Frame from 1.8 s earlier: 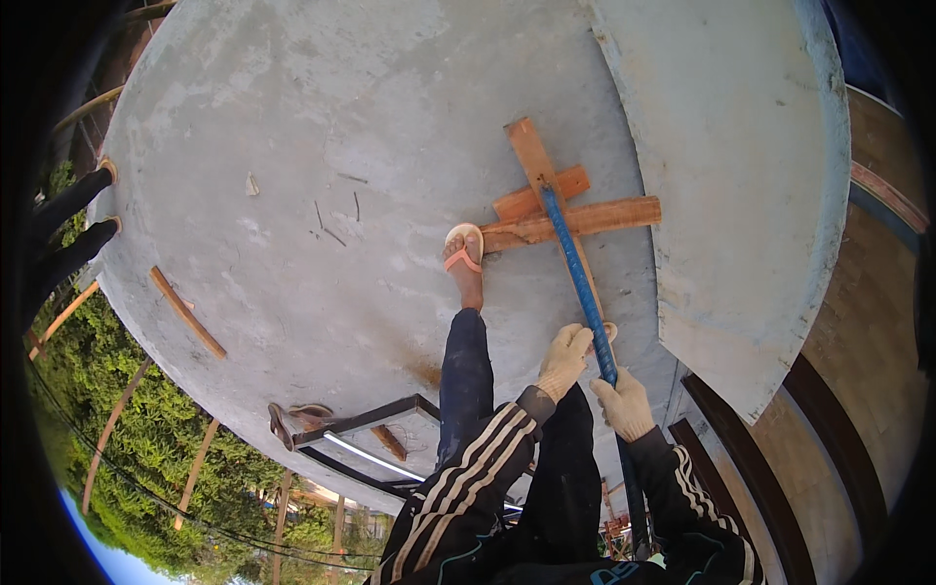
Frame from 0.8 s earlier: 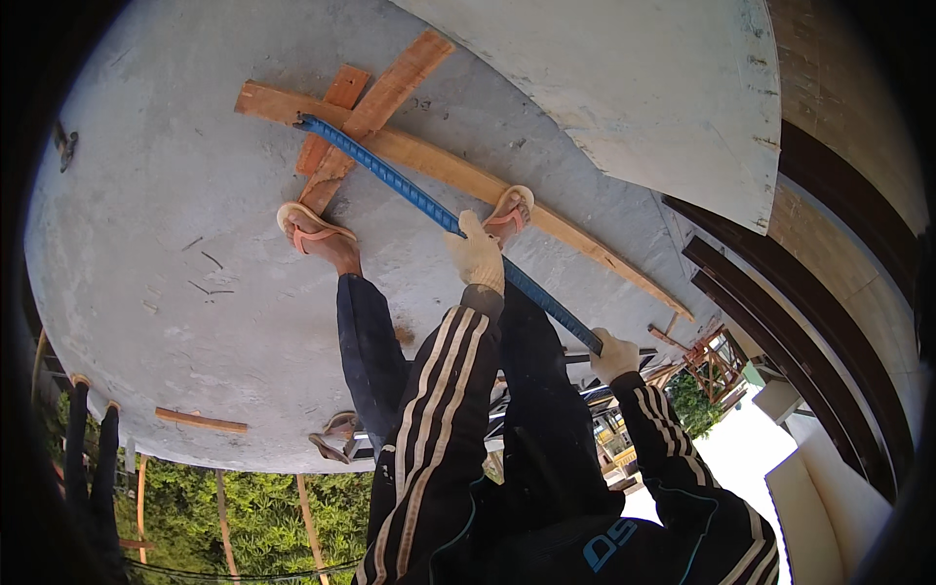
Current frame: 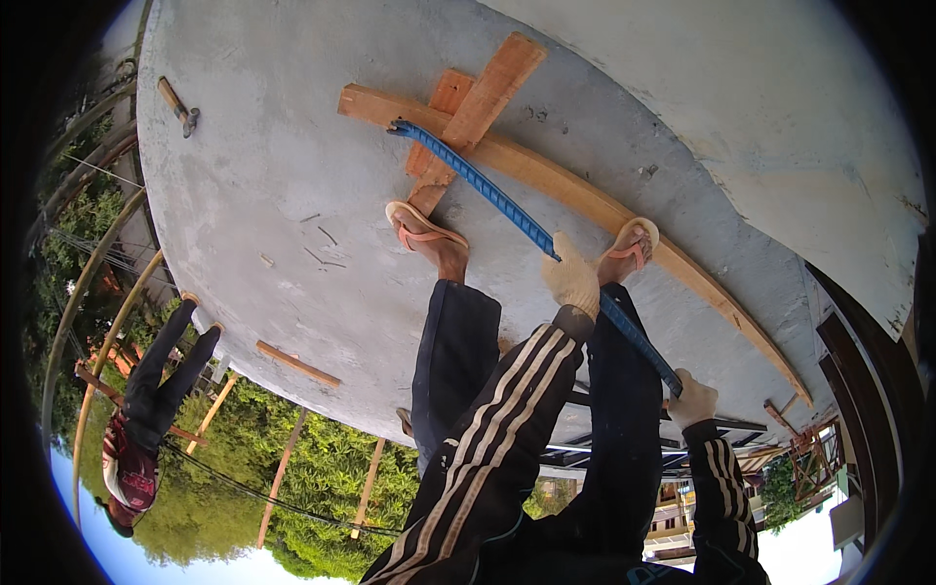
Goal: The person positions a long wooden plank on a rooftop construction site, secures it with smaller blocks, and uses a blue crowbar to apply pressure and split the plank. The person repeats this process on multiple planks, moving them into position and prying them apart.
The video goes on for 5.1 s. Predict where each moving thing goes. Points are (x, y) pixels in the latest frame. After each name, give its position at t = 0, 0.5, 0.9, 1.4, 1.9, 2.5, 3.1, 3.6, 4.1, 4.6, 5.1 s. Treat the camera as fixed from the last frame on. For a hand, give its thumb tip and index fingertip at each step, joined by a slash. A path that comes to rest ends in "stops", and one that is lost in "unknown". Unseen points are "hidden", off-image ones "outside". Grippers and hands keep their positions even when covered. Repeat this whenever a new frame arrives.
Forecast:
blue crowbar: (556, 252) (550, 253) (558, 201) (496, 271) (471, 347) (510, 343) (626, 404) (644, 446) (721, 441) (785, 430) (783, 378)
short wooden plank: (475, 114) (475, 114) (475, 114) (475, 114) (475, 114) (475, 114) (459, 209) (556, 460) (681, 435) (772, 382) (742, 349)
left hand: (557, 232)/(566, 242) (549, 232)/(563, 248) (569, 187)/(580, 195) (573, 328)/(580, 312) (355, 268)/(374, 265) (423, 231)/(385, 208) (427, 250)/(397, 238) (496, 446)/(469, 433) (611, 431)/(590, 418) (717, 396)/(709, 384) (711, 354)/(710, 341)
right hand: (677, 391)/(676, 384) (670, 380)/(672, 373) (707, 283)/(708, 274) (588, 342)/(591, 320) (565, 413)/(572, 401) (545, 437)/(563, 425) (607, 469)/(616, 465) (606, 480)/(604, 480) (646, 468)/(640, 470) (767, 477)/(768, 473) (785, 444)/(789, 428)

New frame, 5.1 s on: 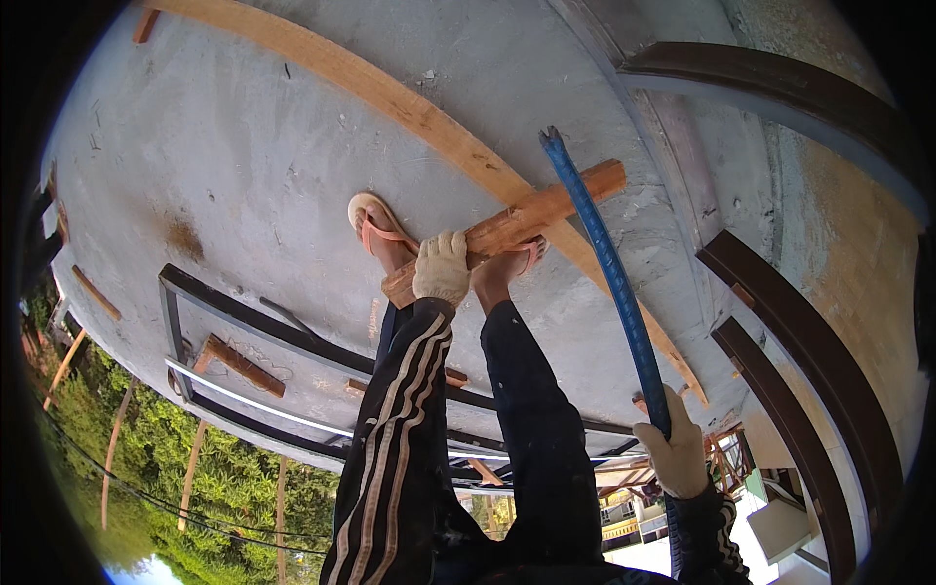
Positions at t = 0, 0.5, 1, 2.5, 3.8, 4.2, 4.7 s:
blue crowbar: (617, 285) (592, 296) (597, 292) (592, 282) (551, 312) stops
short wooden plank: (509, 228) (500, 233) (507, 229) (516, 205) (528, 170) (529, 184) (529, 184)
left hand: (469, 260)/(460, 235) (471, 261)/(466, 235) (480, 266)/(466, 238) (495, 256)/(474, 226) (471, 234)/(448, 208) (566, 288)/(563, 297) (564, 275)/(566, 293)
right hand: (647, 431)/(655, 397) (637, 408)/(644, 375) (635, 399)/(644, 363) (639, 396)/(652, 361) (594, 457)/(605, 438) (593, 449)/(602, 433) (604, 440)/(608, 427)

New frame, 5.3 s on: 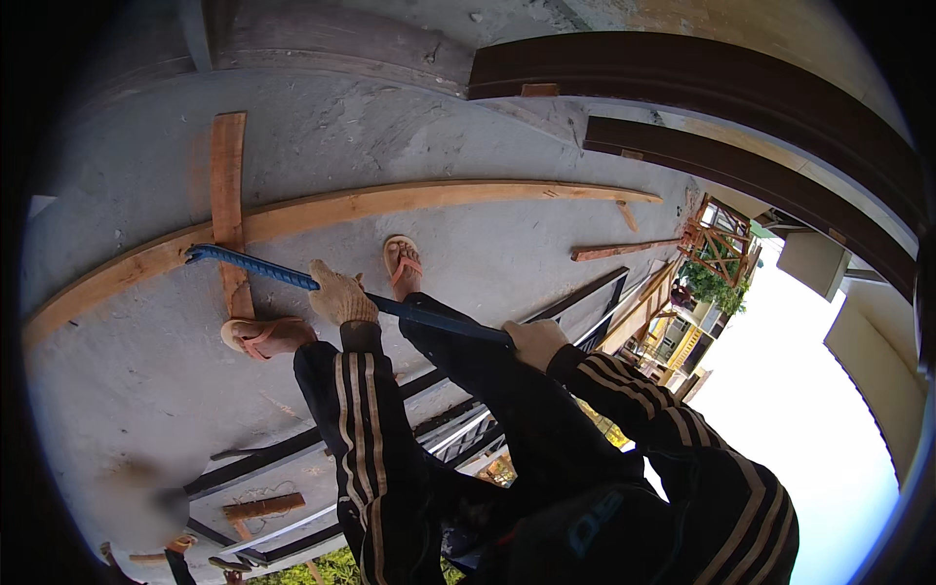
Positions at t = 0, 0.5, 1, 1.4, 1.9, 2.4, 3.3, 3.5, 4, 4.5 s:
blue crowbar: (351, 295) (368, 245) (381, 255) (363, 236) (328, 274) (345, 313) (338, 288) (317, 273) (313, 264) (308, 272)
short wooden plank: (228, 219) (228, 219) (228, 219) (228, 219) (228, 219) (228, 219) (247, 228) (255, 212) (253, 224) (250, 222)
metal nail: hidden hidden hidden (196, 240) (187, 302) (179, 332) (169, 384) stops
left hand: (310, 260)/(336, 277) (381, 247)/(396, 250) (382, 249)/(397, 254) (384, 222)/(394, 227) (353, 255)/(364, 259) (214, 395)/(233, 368) (273, 302)/(240, 302) (284, 260)/(243, 269) (254, 269)/(233, 266) (246, 273)/(234, 271)
right hand: (515, 343)/(512, 330) (531, 296)/(533, 288) (533, 294)/(526, 284) (503, 251)/(498, 243) (461, 266)/(463, 254) (459, 316)/(472, 300) (444, 373)/(464, 348) (430, 357)/(444, 324) (437, 351)/(444, 312) (434, 367)/(438, 326)

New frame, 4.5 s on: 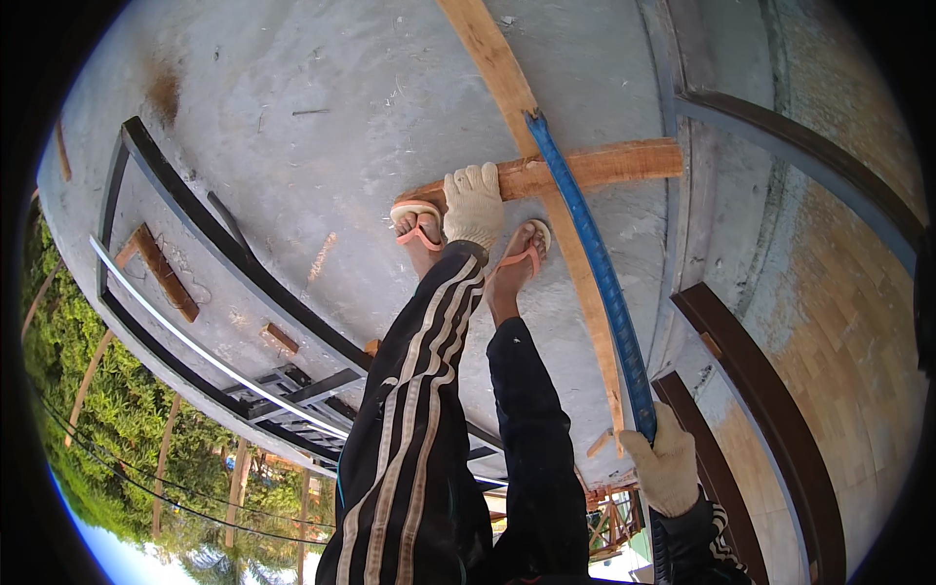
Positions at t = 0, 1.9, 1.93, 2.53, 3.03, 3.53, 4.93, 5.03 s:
blue crowbar: (611, 292) (561, 297) (560, 295) (536, 276) (536, 275) (526, 269) (458, 278) (454, 286)
short wooden plank: (541, 175) (562, 160) stops
left hand: (491, 186)/(488, 171) (579, 269)/(574, 274) (577, 268)/(573, 270) (558, 258)/(556, 255) (554, 260)/(558, 270) (550, 259)/(551, 269) (478, 266)/(473, 274) (476, 279)/(471, 285)
right hand: (627, 433)/(640, 413) (592, 464)/(598, 461) (589, 460)/(595, 454) (566, 426)/(570, 420) (563, 423)/(571, 413) (559, 414)/(565, 409) (524, 399)/(527, 391) (513, 391)/(514, 379)

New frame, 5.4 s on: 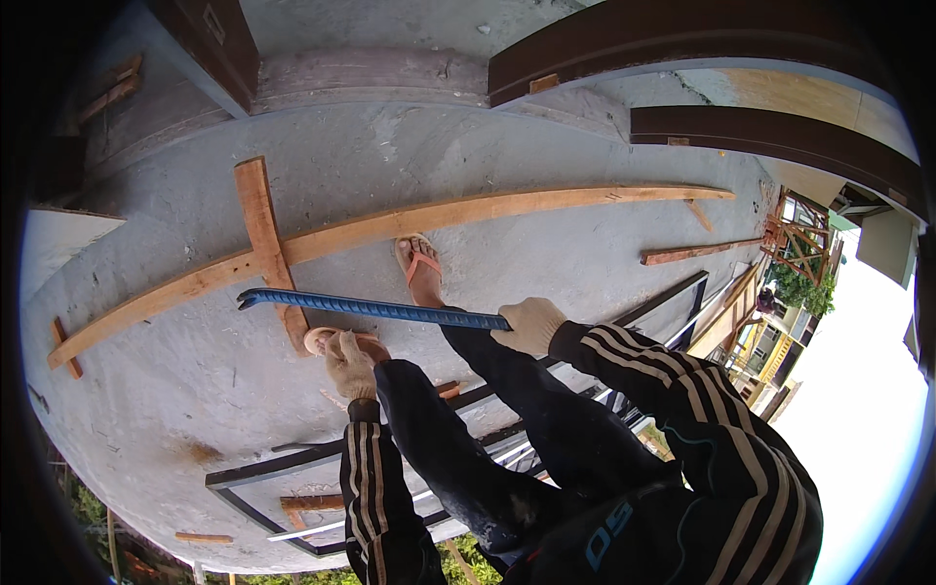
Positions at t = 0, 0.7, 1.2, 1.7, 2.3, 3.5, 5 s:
blue crowbar: (383, 309) (558, 353) (538, 406) hidden hidden (704, 275) (682, 242)
short wooden plank: (269, 252) (270, 263) (249, 380) (357, 537) (467, 424) (697, 248) (537, 232)
left hand: (343, 336)/(345, 336) (287, 303)/(264, 304) (293, 387)/(283, 390) (323, 489)/(356, 482) (444, 396)/(439, 386) (676, 287)/(652, 280) (562, 278)/(541, 286)
right hand: (498, 334)/(512, 326) (585, 455)/(596, 464) (561, 460)/(566, 462) (561, 472)/(565, 474) (561, 446)/(560, 450) (710, 343)/(707, 340) (731, 280)/(733, 279)

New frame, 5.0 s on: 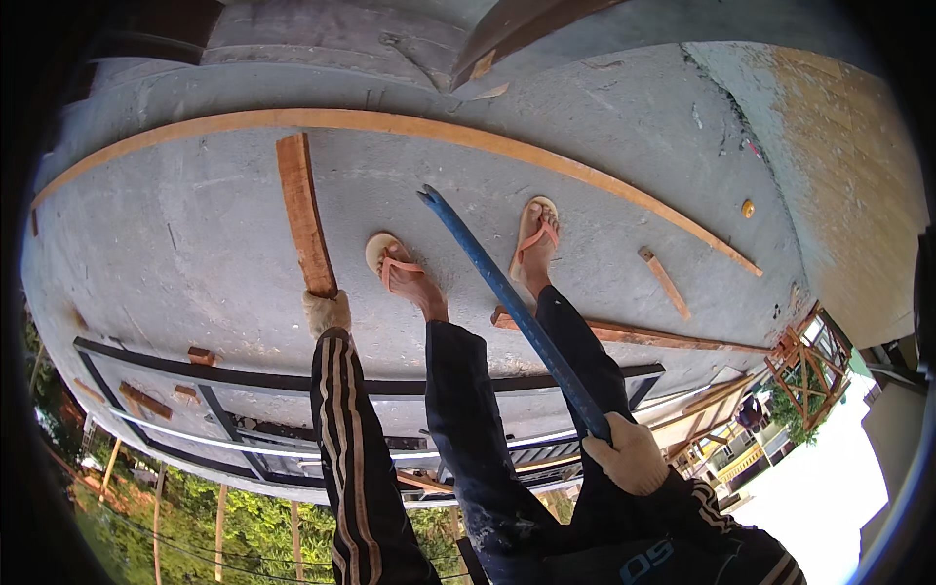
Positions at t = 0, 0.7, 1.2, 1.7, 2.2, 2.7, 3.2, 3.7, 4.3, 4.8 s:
blue crowbar: (524, 319) (481, 319) (474, 344) (588, 366) (586, 364) (591, 366) (589, 382) (584, 383) (584, 379) (587, 375)
short wooden plank: (306, 219) (350, 238) stops
long wooden plank: (380, 123) (380, 123) (380, 123) (380, 123) (380, 123) (380, 123) (616, 213) (601, 262) (595, 264) (620, 187)
left hand: (339, 293)/(311, 292) (438, 263)/(463, 268) (479, 276)/(467, 266) (604, 387)/(581, 375) (607, 414)/(587, 383) (614, 414)/(592, 384) (604, 415)/(597, 400) (597, 419)/(593, 403) (598, 417)/(592, 401) (604, 412)/(599, 398)
right hand: (591, 443)/(606, 440) (521, 421)/(534, 411) (620, 374)/(619, 359) (659, 276)/(638, 284) (637, 299)/(637, 292) (687, 262)/(700, 248) (684, 250)/(685, 236) (662, 296)/(679, 281) (658, 288)/(679, 285) (697, 235)/(709, 228)

